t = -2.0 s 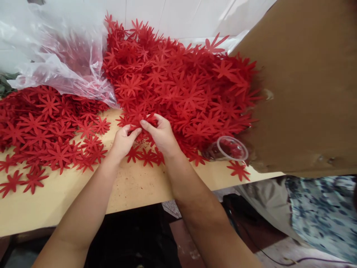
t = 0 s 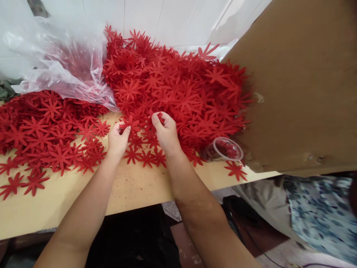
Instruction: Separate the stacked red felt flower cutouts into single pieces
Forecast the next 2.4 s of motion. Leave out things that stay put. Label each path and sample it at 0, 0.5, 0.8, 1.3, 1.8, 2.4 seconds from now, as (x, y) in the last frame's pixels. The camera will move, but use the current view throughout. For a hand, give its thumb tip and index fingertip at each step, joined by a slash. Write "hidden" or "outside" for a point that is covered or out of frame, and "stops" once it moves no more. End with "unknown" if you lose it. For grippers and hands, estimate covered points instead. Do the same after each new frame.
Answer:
stack of red felt flower cutouts: (128, 126) (132, 130) (135, 128) (132, 131) (133, 127) (129, 126)
left hand: (132, 126)/(130, 125) (136, 125)/(133, 133) (141, 131)/(137, 130) (133, 127)/(132, 134) (135, 129)/(135, 132) (135, 129)/(135, 131)
right hand: (150, 115)/(150, 120) (132, 130)/(135, 128) (140, 124)/(141, 124) (143, 123)/(146, 130) (131, 133)/(134, 130) (139, 124)/(147, 113)

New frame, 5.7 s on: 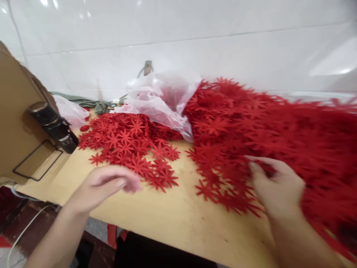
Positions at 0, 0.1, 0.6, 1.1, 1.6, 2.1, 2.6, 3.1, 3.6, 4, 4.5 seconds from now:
stack of red felt flower cutouts: (264, 167) (259, 160) (226, 162) (230, 162) (223, 164) (228, 166) (235, 167) (245, 163) (236, 168) (234, 163) (237, 163)
left hand: (131, 177)/(135, 178) (175, 178)/(179, 174) (230, 160)/(225, 161) (241, 167)/(232, 163) (224, 167)/(221, 164) (235, 166)/(220, 171) (243, 172)/(230, 166) (233, 173)/(227, 169) (238, 171)/(223, 172) (226, 167)/(223, 164) (252, 171)/(233, 159)
right hand: (248, 163)/(249, 161) (248, 159)/(249, 157) (228, 155)/(225, 162) (244, 157)/(232, 161) (256, 154)/(247, 155) (233, 164)/(224, 162) (238, 162)/(237, 162) (264, 153)/(259, 166) (248, 164)/(239, 160) (244, 156)/(244, 158) (242, 158)/(244, 167)

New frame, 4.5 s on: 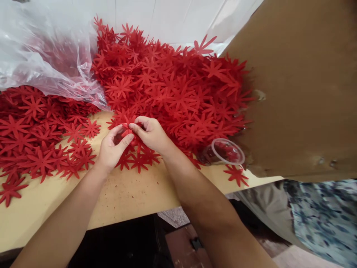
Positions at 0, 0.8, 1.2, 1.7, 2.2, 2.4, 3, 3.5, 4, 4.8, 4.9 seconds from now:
stack of red felt flower cutouts: (127, 130) (129, 126) (127, 128) (126, 129) (121, 129) (119, 132) (122, 128) (124, 127) (120, 128) (124, 126) (124, 127)
left hand: (133, 134)/(128, 126) (114, 130)/(115, 131) (127, 135)/(125, 134) (129, 138)/(125, 133) (124, 134)/(122, 129) (122, 132)/(122, 133) (125, 134)/(124, 130) (126, 131)/(124, 131) (119, 131)/(118, 133) (124, 131)/(121, 144) (124, 132)/(122, 143)
right hand: (127, 125)/(133, 132) (132, 122)/(137, 122) (131, 123)/(134, 119) (132, 121)/(135, 121) (130, 122)/(130, 114) (119, 138)/(122, 134) (124, 132)/(126, 130) (127, 123)/(139, 132) (130, 125)/(135, 110) (127, 124)/(130, 133) (130, 121)/(132, 127)

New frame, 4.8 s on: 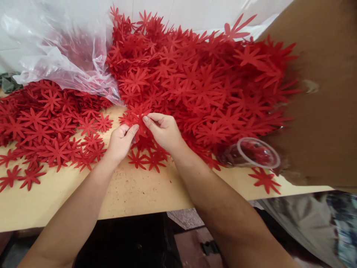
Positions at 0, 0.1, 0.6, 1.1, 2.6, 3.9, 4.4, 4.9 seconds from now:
left hand: (137, 125)/(134, 138) (138, 126)/(135, 137) (133, 135)/(134, 119) (104, 127)/(104, 119) (139, 137)/(147, 110) (133, 113)/(140, 97) unknown
right hand: (142, 117)/(144, 127) (145, 114)/(147, 121) (154, 115)/(154, 110) (141, 126)/(134, 124) (159, 104)/(135, 115) (150, 134)/(135, 102) (166, 123)/(148, 93) (168, 123)/(150, 92)

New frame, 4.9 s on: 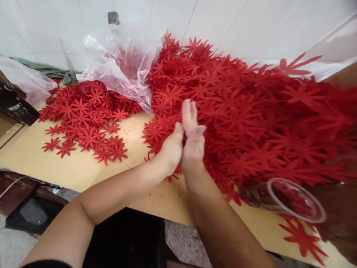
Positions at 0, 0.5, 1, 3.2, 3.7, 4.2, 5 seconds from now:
left hand: (176, 120)/(189, 113) (181, 122)/(196, 114) (181, 121)/(194, 108) (179, 121)/(189, 113) (191, 126)/(206, 116) (182, 126)/(208, 123) (169, 134)/(171, 133)
right hand: (194, 132)/(184, 103) (199, 129)/(187, 102) (192, 127)/(185, 103) (185, 139)/(180, 103) (187, 144)/(189, 100) (176, 139)/(173, 106) (181, 122)/(171, 108)

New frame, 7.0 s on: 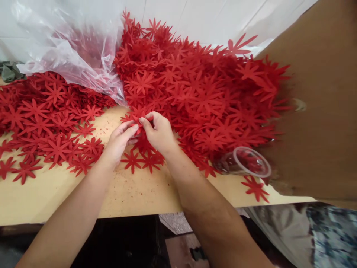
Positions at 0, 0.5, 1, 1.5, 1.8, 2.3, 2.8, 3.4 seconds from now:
stack of red felt flower cutouts: (136, 121) (131, 123) (134, 120) (133, 122) (135, 123) (139, 128) (141, 122) (139, 129)
left hand: (139, 127)/(138, 125) (131, 126)/(130, 126) (135, 127)/(133, 126) (137, 128)/(135, 129) (135, 126)/(140, 129) (136, 134)/(136, 124) (142, 131)/(139, 127) (137, 127)/(137, 128)
right hand: (140, 119)/(143, 124) (155, 123)/(156, 117) (243, 155)/(255, 154) (248, 144)/(261, 149) (145, 134)/(149, 122) (136, 135)/(138, 123) (146, 123)/(150, 129) (140, 129)/(146, 127)

